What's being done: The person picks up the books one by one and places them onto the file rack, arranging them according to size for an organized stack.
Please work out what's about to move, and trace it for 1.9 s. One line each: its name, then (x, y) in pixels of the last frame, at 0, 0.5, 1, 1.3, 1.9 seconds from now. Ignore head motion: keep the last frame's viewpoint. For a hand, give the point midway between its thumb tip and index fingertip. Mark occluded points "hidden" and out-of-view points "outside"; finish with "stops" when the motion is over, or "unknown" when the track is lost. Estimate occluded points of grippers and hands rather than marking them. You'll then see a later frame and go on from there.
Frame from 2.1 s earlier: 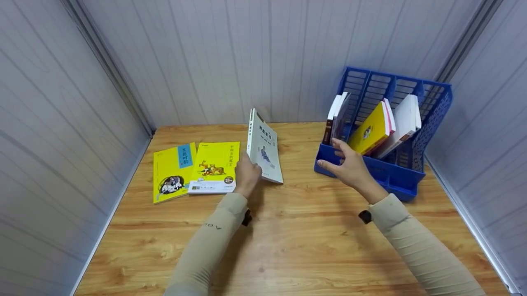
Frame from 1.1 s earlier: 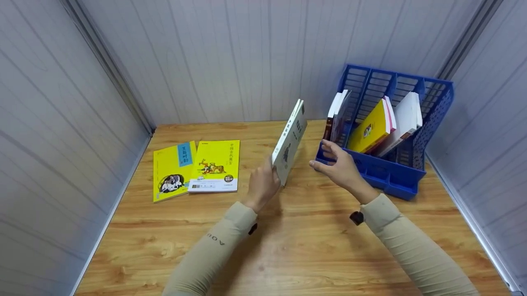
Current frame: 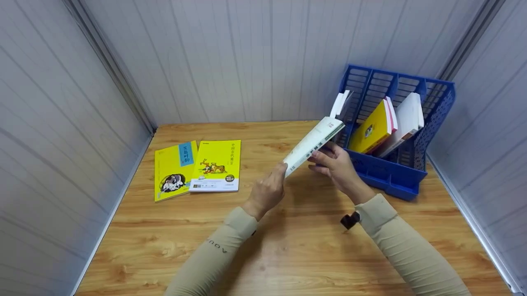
white book with a figure on the cover: (314, 145) (314, 151) (316, 148) (325, 139) (355, 122)
left hand: (280, 168) (284, 172) (285, 170) (286, 166) (271, 162)
right hand: (314, 145) (320, 141) (325, 146) (336, 139) (367, 126)

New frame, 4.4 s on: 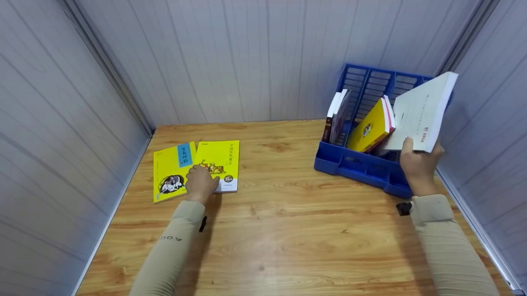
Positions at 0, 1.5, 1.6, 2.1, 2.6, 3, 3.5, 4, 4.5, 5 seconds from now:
white book with a figure on the cover: (420, 113) (399, 115) (398, 115) (397, 115) (398, 114) stops
left hand: (206, 173) (210, 186) (209, 186) (210, 184) (209, 184) (207, 183) (205, 182) (206, 179) (207, 175) (213, 164)
right hand: (415, 125) (392, 128) (390, 129) (387, 133) (389, 136) (388, 136) (387, 136) (378, 136) (360, 138) (345, 141)

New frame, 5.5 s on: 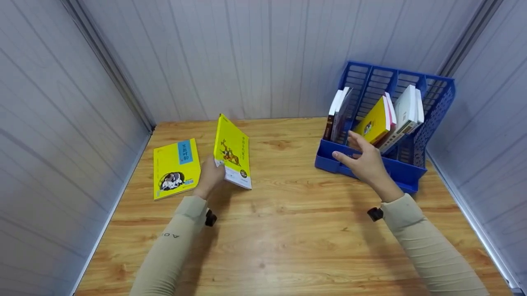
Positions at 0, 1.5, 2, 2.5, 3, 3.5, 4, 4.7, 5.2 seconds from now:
yellow book with tiger picture and white band: (233, 152) (274, 142) (294, 141) (308, 145) (311, 152) (311, 154) (326, 145) (362, 128) (394, 116)
left hand: (225, 155) (258, 161) (266, 166) (276, 169) (283, 174) (284, 174) (281, 168) (260, 163) (239, 160)
right hand: (339, 140) (325, 144) (322, 143) (315, 146) (315, 145) (321, 147) (340, 140) (377, 127) (400, 125)

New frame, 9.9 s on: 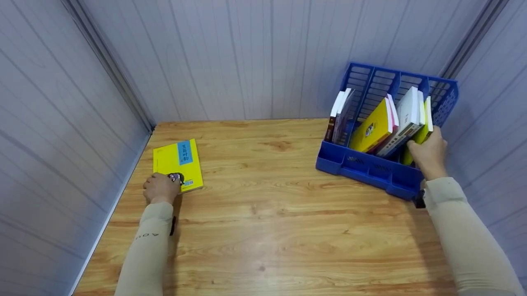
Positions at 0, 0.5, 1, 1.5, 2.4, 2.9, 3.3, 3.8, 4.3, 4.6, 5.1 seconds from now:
yellow book with blue title label: (176, 168) (176, 168) (177, 167) (179, 167) (181, 166) (184, 161) (189, 154) (200, 145) (216, 137) (227, 137) (243, 138)
left hand: (162, 177) (160, 178) (162, 179) (165, 180) (171, 178) (172, 168) (178, 162) (189, 157) (206, 151) (213, 155) (226, 156)
right hand: (417, 133) (425, 123) (416, 115) (397, 117) (366, 133) (353, 142) (344, 149) (336, 153) (328, 154) (323, 153) (316, 150)

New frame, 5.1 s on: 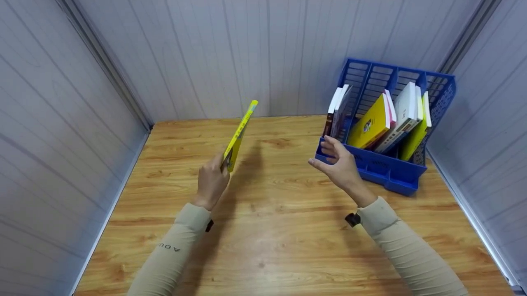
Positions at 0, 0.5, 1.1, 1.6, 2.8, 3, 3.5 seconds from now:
yellow book with blue title label: (240, 136) (260, 135) (281, 138) (294, 143) (310, 137) (318, 134) (339, 124)
left hand: (224, 154) (238, 155) (254, 159) (265, 164) (271, 161) (266, 160) (257, 159)
right hand: (314, 147) (310, 143) (302, 144) (295, 145) (314, 136) (322, 133) (346, 124)

